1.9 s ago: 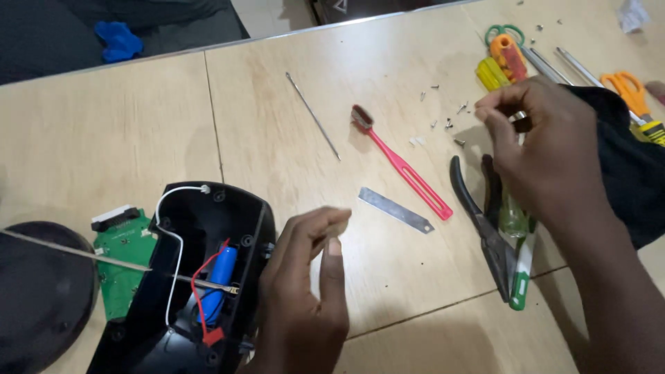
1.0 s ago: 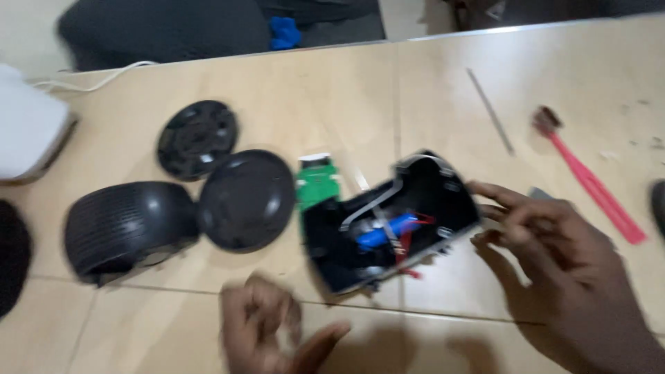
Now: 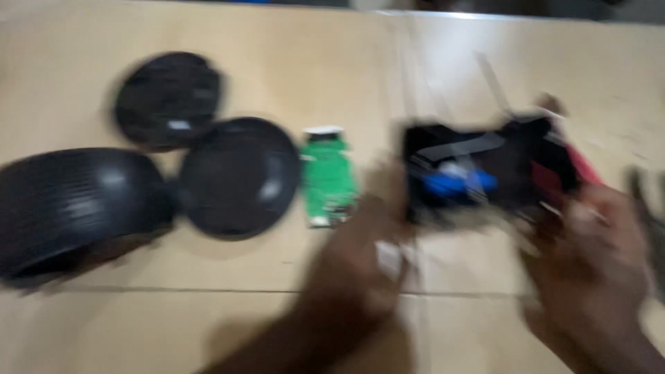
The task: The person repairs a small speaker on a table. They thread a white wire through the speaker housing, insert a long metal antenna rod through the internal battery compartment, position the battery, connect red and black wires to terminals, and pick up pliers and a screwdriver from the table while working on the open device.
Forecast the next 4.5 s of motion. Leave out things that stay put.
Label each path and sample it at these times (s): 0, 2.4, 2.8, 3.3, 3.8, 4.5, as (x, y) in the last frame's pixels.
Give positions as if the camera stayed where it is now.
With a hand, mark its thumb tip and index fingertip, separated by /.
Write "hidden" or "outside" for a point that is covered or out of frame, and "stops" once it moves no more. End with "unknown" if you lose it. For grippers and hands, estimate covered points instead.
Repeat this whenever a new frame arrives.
black speaker housing with battery and antenna: (483, 175) (398, 215) stops
left hand: (394, 233)/(403, 179) (455, 345)/(481, 327) (586, 354)/(571, 282) (594, 346)/(564, 237) (624, 334)/(600, 230) (612, 322)/(581, 224)
right hand: (579, 216)/(583, 210) (528, 212)/(521, 201) (594, 211)/(595, 199) outside (633, 194)/(655, 159) (639, 198)/(625, 192)

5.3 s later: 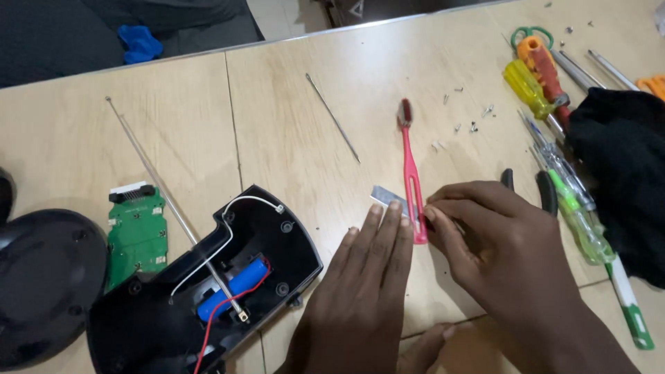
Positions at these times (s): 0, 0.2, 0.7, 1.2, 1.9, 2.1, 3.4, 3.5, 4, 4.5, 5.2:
left hand: (458, 323)/(408, 221) (463, 321)/(410, 214) (466, 333)/(427, 235) (465, 336)/(430, 238) (460, 327)/(423, 234) (459, 327)/(421, 235) (442, 301)/(445, 249) (445, 304)/(466, 278) (459, 357)/(442, 360) (313, 354)/(309, 297) (287, 361)/(311, 312)
right hand: (429, 217)/(427, 208) (437, 209)/(433, 201) (473, 180)/(473, 172) (474, 159)/(473, 125) (519, 145)/(533, 90) (519, 143)/(520, 91) (490, 137)/(484, 128) (489, 134)/(481, 128) (472, 142)/(480, 140) (312, 312)/(314, 315) (304, 330)/(303, 319)

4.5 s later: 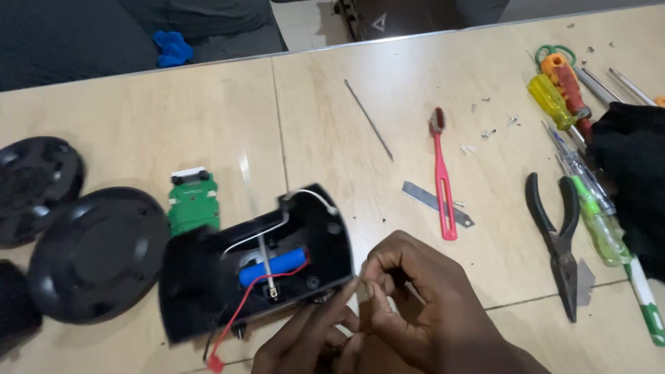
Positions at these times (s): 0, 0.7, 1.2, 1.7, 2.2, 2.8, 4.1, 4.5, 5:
left hand: (357, 331)/(356, 279) (344, 329)/(362, 290) (339, 333)/(358, 299) (345, 335)/(358, 320) (360, 319)/(360, 318) (358, 313)/(360, 332) (364, 356)/(362, 345) (363, 354)/(358, 357) (363, 328)/(361, 328)
right hand: (366, 287)/(368, 290) (358, 303)/(357, 293) (378, 305)/(382, 299) (370, 313)/(374, 307) (383, 237)/(381, 219) (388, 292)/(383, 293) (414, 314)/(410, 292) (413, 318)/(409, 290) (374, 326)/(361, 306)

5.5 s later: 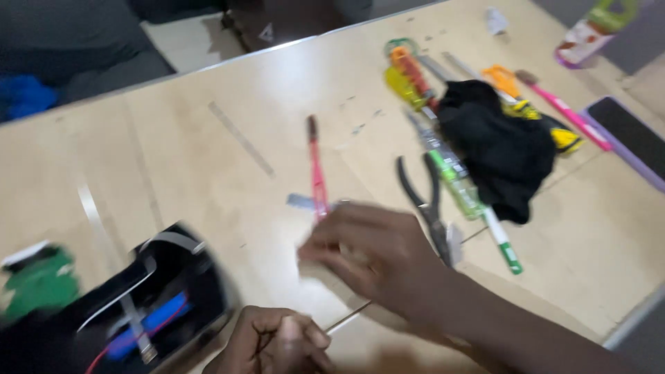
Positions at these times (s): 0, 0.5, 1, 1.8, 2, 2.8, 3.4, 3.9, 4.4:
black cloth: (497, 145) (497, 145) (506, 142) (506, 125) stops
green and white toothbrush: (499, 237) (499, 237) (499, 237) (499, 237) (499, 237) (495, 234) (474, 248) stops
clear tester screwdriver: (434, 143) (434, 143) (434, 143) (434, 143) (421, 173) (436, 167) (433, 168) (424, 165) (431, 168)
green translucent screwdriver: (457, 187) (457, 187) (457, 187) (455, 193) (458, 202) (452, 212) (449, 225) stops
left hand: (292, 318)/(315, 334) (340, 171)/(340, 183) (329, 162)/(331, 143) (456, 236)/(453, 217) (453, 229)/(455, 201) (440, 234)/(458, 204) (424, 239)/(457, 204) stops
right hand: (303, 243)/(304, 240) (345, 160)/(344, 156) (533, 125)/(511, 94) (439, 203)/(458, 181) (464, 180)/(455, 184) (454, 190)/(464, 195) (478, 177)/(481, 175) (478, 178)/(490, 175) (467, 147)/(469, 144)

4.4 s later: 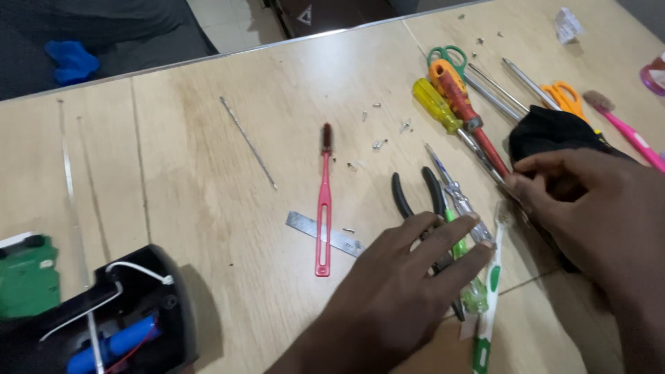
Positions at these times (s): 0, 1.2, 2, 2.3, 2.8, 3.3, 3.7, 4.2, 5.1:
black speaker housing with battery and antenna: (99, 322) (99, 322) (99, 322) (99, 322) (99, 322) (99, 322) (99, 322) (99, 322) (116, 332)
clear tester screwdriver: (460, 203) (453, 186) (453, 186) (453, 186) (453, 186) (453, 186) (453, 186) hidden hidden
left hand: (438, 281)/(486, 247) (384, 290)/(356, 245) unknown
right hand: (510, 177)/(513, 173) (451, 206)/(439, 192) (394, 132)/(386, 135) (398, 130)/(396, 134) (304, 287)/(306, 309) (253, 366)/(264, 369) outside outside outside/(118, 371)

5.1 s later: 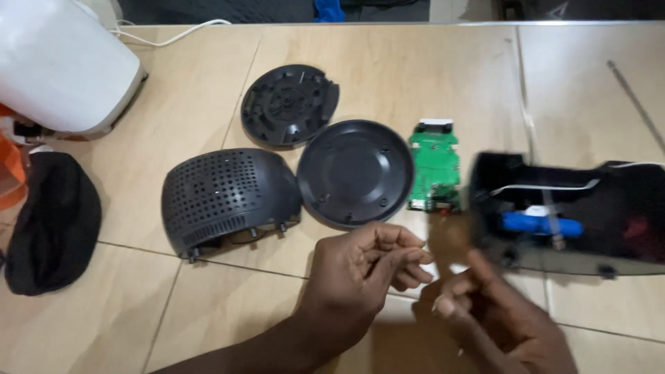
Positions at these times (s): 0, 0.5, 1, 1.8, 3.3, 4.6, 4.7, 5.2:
black speaker housing with battery and antenna: (572, 216) (586, 205) stops
smooth black round dish cover: (355, 173) (355, 173) (355, 173) (355, 173) (292, 223) (310, 195) stops
left hand: (414, 248)/(422, 251) (410, 257)/(417, 261) (406, 258)/(415, 261) (360, 267)/(380, 216) (310, 290)/(334, 216) (339, 250)/(336, 235) (353, 252)/(336, 237) (535, 295)/(534, 250)
right hand: (446, 311)/(467, 251) (430, 279)/(435, 245) (424, 270)/(430, 255) (417, 234)/(420, 221) (380, 255)/(388, 223) (414, 227)/(404, 212) (419, 230)/(405, 216) (519, 336)/(486, 318)

